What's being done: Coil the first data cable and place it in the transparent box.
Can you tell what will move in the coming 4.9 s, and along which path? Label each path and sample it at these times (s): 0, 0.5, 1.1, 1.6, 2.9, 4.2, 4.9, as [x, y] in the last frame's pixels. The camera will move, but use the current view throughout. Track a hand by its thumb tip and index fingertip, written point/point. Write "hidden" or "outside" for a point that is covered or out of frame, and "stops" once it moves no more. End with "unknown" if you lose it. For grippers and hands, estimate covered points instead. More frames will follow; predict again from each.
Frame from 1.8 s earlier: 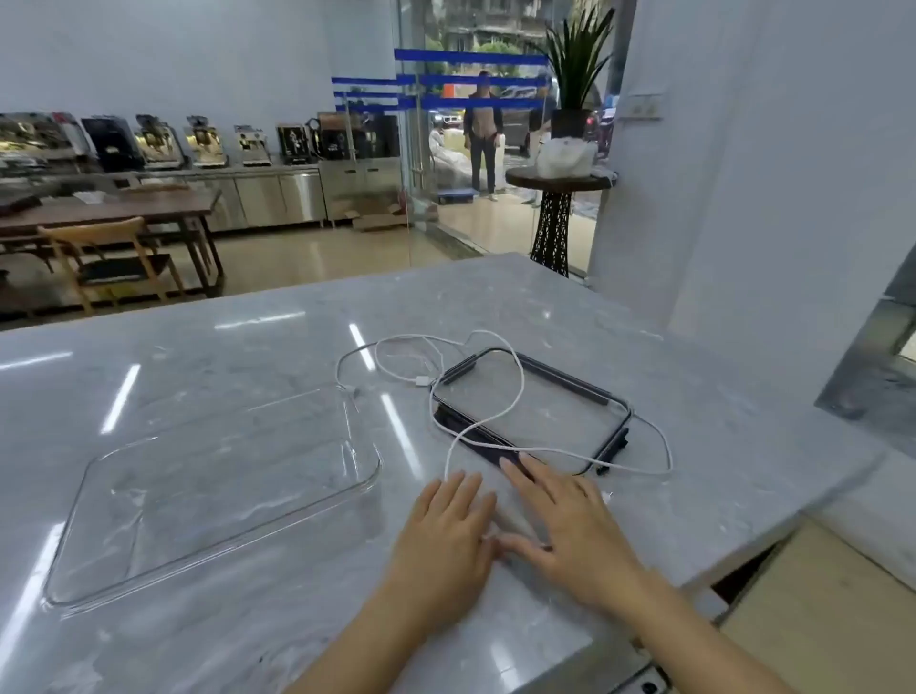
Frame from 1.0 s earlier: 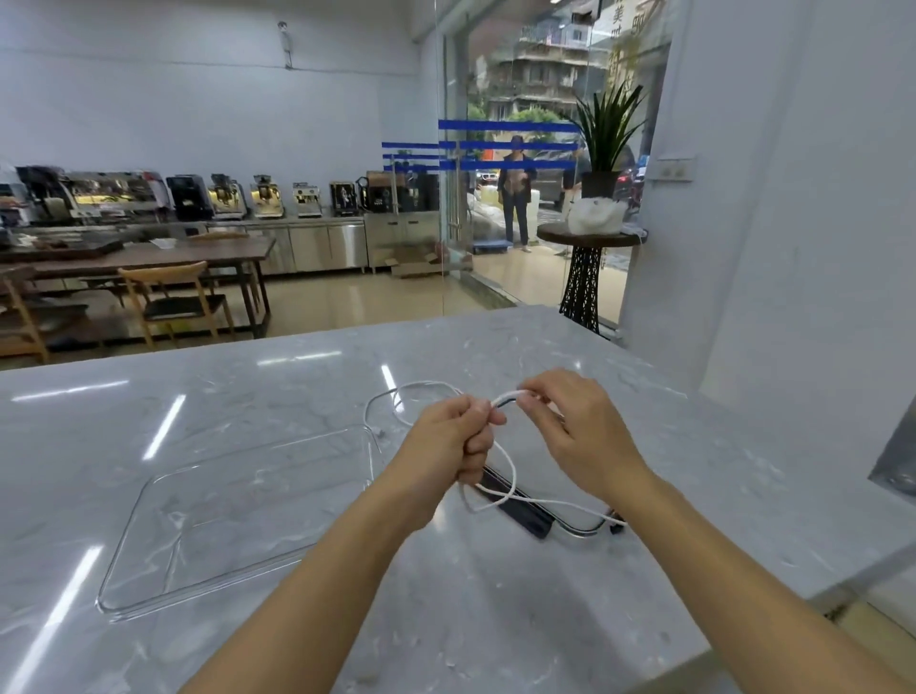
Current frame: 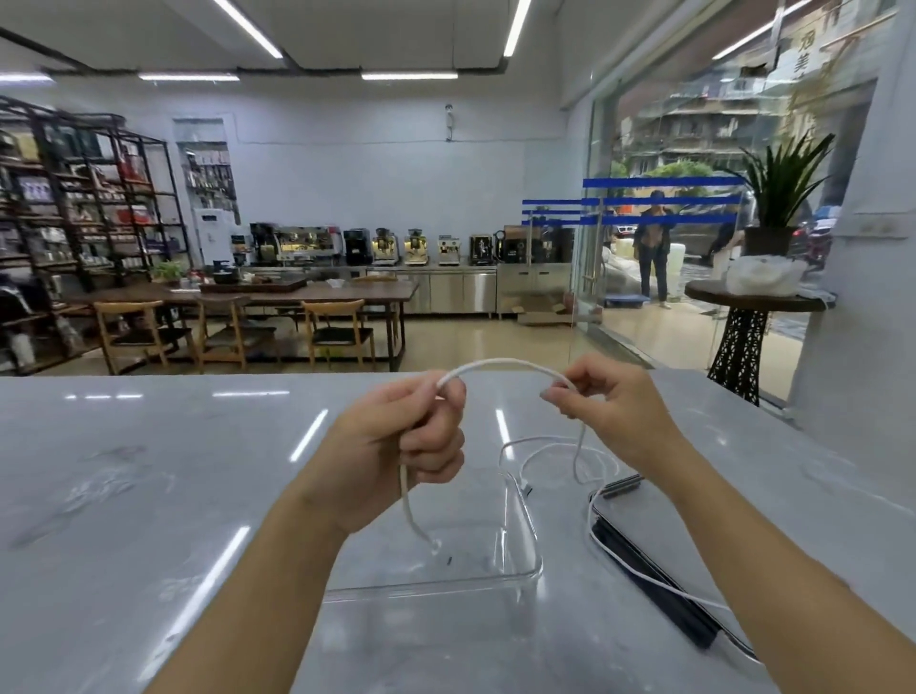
white data cable: [570, 389] [543, 395] [469, 349] [454, 440] [400, 467] [298, 338] [309, 427]
left hand: [451, 381]/[466, 404] [313, 386]/[323, 402] [318, 403]/[319, 429] [247, 394]/[280, 400] [342, 466]/[365, 494] [206, 335]/[212, 348] [252, 375]/[262, 385]
right hand: [541, 396]/[546, 396] [538, 394]/[541, 387] [456, 351]/[472, 354] [467, 438]/[466, 445] [360, 454]/[357, 446] [414, 336]/[426, 351] [321, 436]/[324, 443]

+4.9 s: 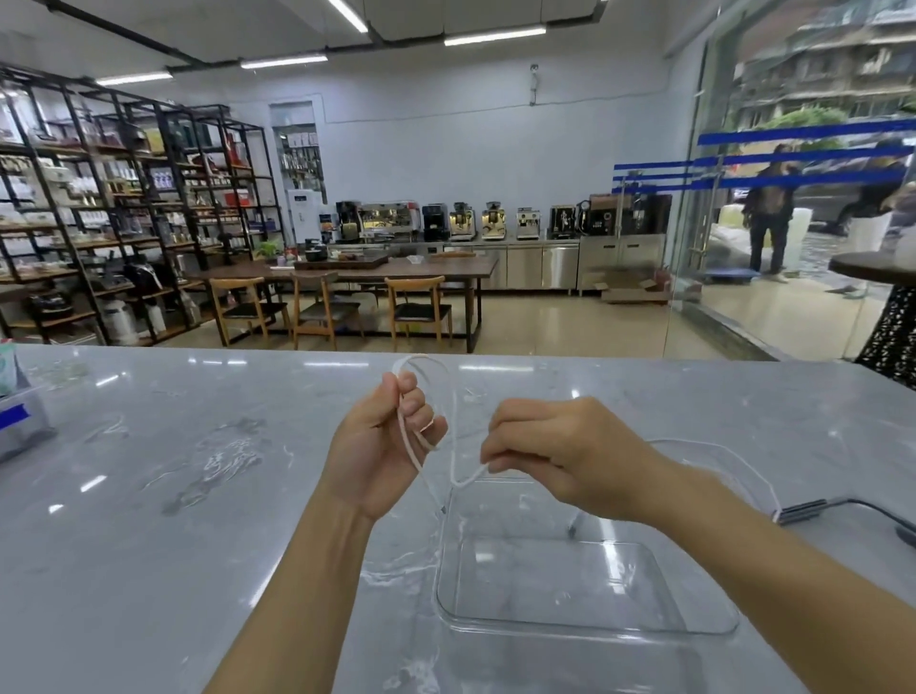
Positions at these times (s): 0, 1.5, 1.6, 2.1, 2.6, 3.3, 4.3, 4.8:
white data cable: [449, 429] [439, 399] [451, 415] [520, 430] [543, 461] [561, 510] [546, 473] [557, 495]
left hand: [394, 370]/[411, 385] [394, 348]/[406, 370] [424, 358]/[439, 386] [505, 393]/[516, 438] [515, 404]/[492, 454] [549, 427]/[567, 474] [512, 412]/[527, 446] [537, 428]/[547, 471]
right hand: [488, 453]/[486, 459] [505, 474]/[514, 478] [496, 472]/[509, 480] [501, 410]/[520, 399] [544, 404]/[553, 442] [550, 441]/[579, 471] [548, 470]/[557, 419] [572, 491]/[564, 494]

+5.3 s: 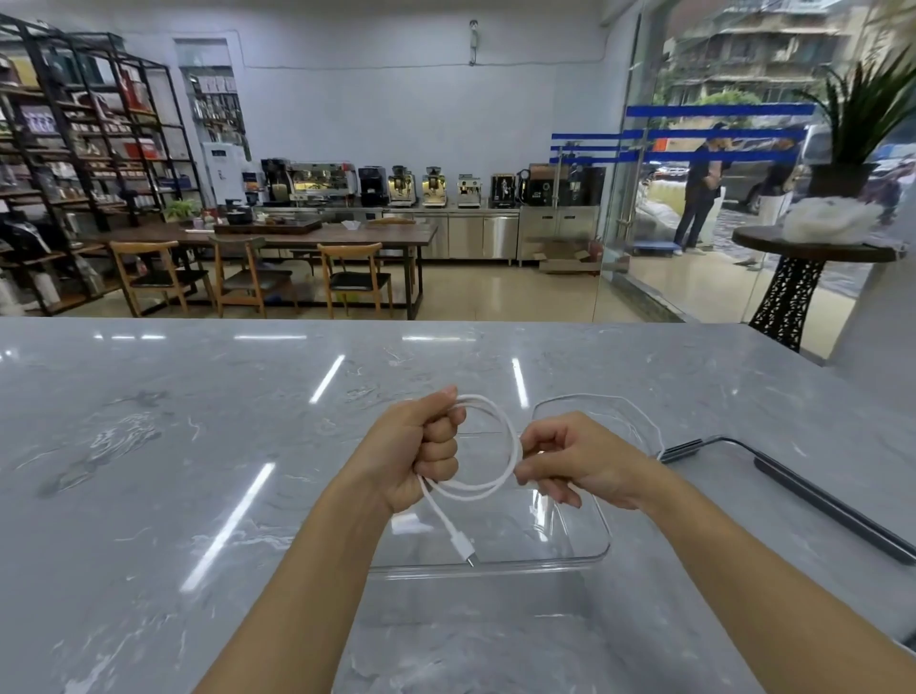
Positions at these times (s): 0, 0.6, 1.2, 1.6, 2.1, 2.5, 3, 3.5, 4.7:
white data cable: [474, 452] [519, 468] [502, 461] [480, 447] [434, 452] [428, 478] [437, 496] [459, 457] [455, 457]
left hand: [453, 387]/[454, 419] [502, 405]/[517, 437] [478, 439]/[485, 440] [479, 444]/[463, 431] [409, 437]/[382, 414] [397, 443]/[430, 464] [396, 463]/[405, 471] [417, 427]/[420, 431] [427, 440]/[432, 446]
right hand: [516, 472]/[518, 471] [527, 413]/[507, 415] [498, 410]/[483, 418] [478, 401]/[462, 410] [440, 431]/[430, 418] [443, 477]/[419, 483] [457, 506]/[430, 521] [487, 436]/[523, 395] [478, 452]/[472, 461]

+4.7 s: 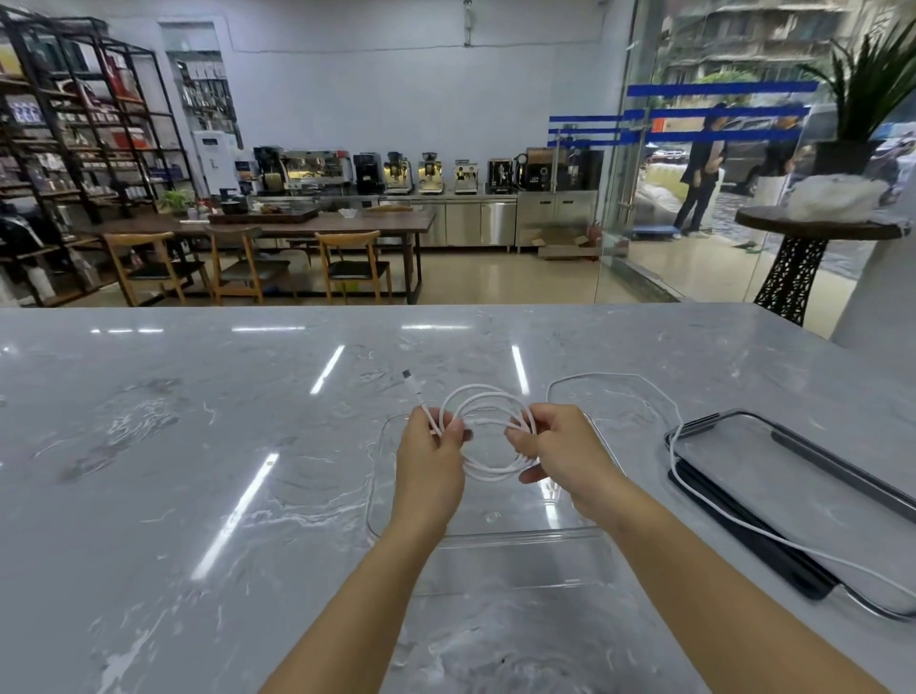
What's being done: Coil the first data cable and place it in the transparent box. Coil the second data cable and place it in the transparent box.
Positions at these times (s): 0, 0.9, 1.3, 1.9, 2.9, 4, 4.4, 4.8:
white data cable: [484, 431] [518, 429] [529, 441] [533, 471] [542, 478] [459, 502] [459, 500] [455, 494]
left hand: [454, 414]/[460, 421] [495, 421]/[511, 421] [496, 419]/[500, 426] [553, 462]/[533, 465] [522, 453]/[503, 441] [429, 464]/[428, 454] [433, 477]/[428, 458] [448, 463]/[432, 443]
right hand: [505, 426]/[501, 434] [531, 398]/[539, 377] [537, 419]/[540, 397] [537, 436]/[529, 438] [541, 448]/[539, 438] [469, 472]/[470, 468] [470, 478]/[466, 475] [464, 435]/[477, 423]

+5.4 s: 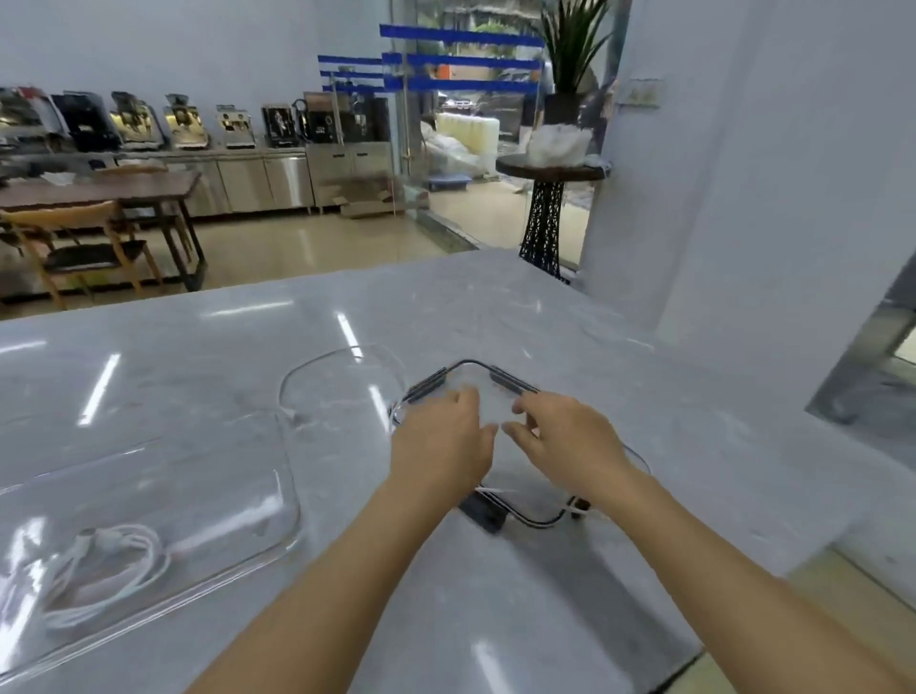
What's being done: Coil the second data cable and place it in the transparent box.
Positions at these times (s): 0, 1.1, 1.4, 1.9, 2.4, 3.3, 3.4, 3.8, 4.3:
white data cable: [494, 489] [487, 281] [431, 352] [422, 270] [374, 382] [73, 458] [104, 435] [221, 393] [222, 257]
left hand: [493, 409]/[467, 394] [429, 316]/[453, 319] [415, 317]/[422, 334] [313, 345]/[300, 398] [204, 319]/[212, 369] [5, 366]/[73, 396] outside/[8, 382] outside outside
right hand: [503, 412]/[511, 398] [535, 342]/[552, 304] [414, 355]/[401, 357] [422, 271]/[411, 269] [296, 359]/[289, 334] [33, 490]/[33, 496] [23, 431]/[45, 435] [201, 409]/[196, 392] [246, 245]/[249, 265]

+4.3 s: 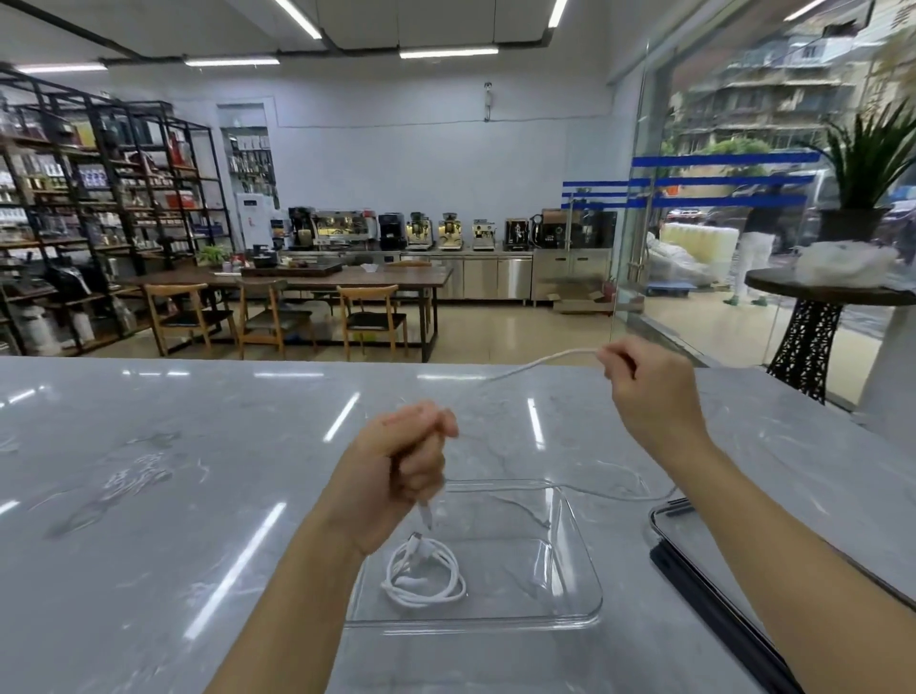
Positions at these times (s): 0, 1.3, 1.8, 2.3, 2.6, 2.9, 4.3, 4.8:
white data cable: [615, 365] [450, 490] [491, 429] [491, 322] [492, 389] [482, 422] [379, 361] [357, 372]
left hand: [439, 406]/[449, 437] [426, 452]/[449, 495] [363, 400]/[347, 435] [302, 281]/[290, 294] [344, 316]/[330, 318] [309, 325]/[298, 327] [310, 315]/[309, 330] [311, 313]/[327, 342]
right hand: [601, 352]/[596, 367] [443, 471]/[450, 480] [478, 444]/[498, 449] [589, 330]/[588, 334] [560, 402]/[561, 404] [528, 458]/[525, 480] [475, 423]/[488, 429] [468, 471]/[478, 483]

